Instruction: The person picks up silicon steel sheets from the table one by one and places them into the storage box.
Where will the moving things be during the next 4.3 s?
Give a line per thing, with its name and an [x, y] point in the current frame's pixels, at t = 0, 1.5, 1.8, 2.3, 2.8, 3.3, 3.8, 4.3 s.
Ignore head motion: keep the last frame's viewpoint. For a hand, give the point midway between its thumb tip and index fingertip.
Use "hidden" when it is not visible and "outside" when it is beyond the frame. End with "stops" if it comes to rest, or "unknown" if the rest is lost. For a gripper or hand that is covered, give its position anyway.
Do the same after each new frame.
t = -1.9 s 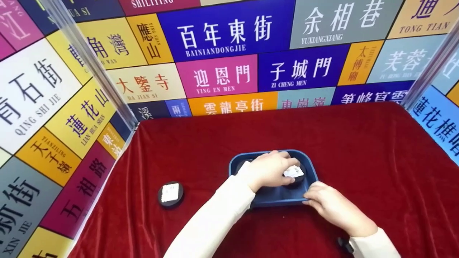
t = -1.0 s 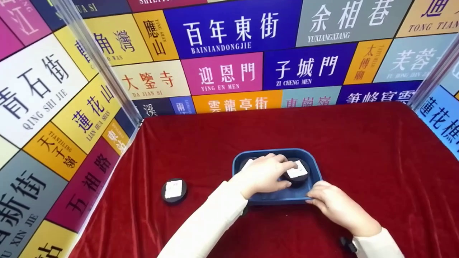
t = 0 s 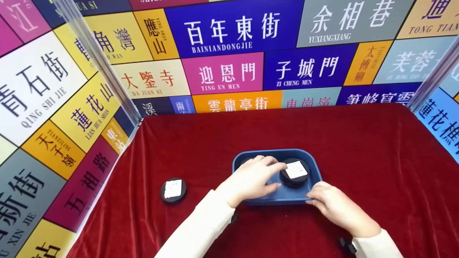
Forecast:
left hand: [287, 172] [254, 180] [247, 181] [241, 178] [229, 180] [216, 181] [202, 181] [194, 184]

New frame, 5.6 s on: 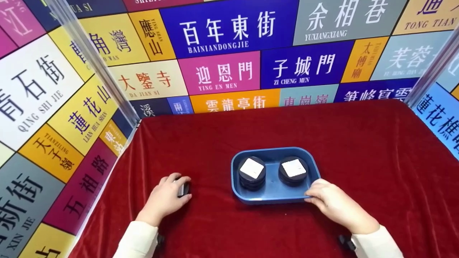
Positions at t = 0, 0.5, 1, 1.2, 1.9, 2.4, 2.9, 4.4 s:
black round silicon steel sheet stack with white label: [179, 188] [187, 187] [193, 185] [196, 184] [206, 178] [214, 175] [223, 172] [246, 169]
left hand: [196, 183] [203, 182] [209, 181] [211, 180] [221, 175] [229, 171] [238, 169] [260, 169]

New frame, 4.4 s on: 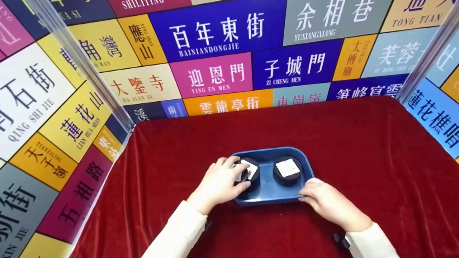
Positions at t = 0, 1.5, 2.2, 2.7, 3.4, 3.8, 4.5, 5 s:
black round silicon steel sheet stack with white label: [238, 171] [258, 164] [268, 158] [273, 159] [286, 161] [291, 161] [292, 162] [295, 164]
left hand: [253, 170] [274, 164] [284, 160] [288, 160] [300, 163] [305, 163] [304, 166] [307, 168]

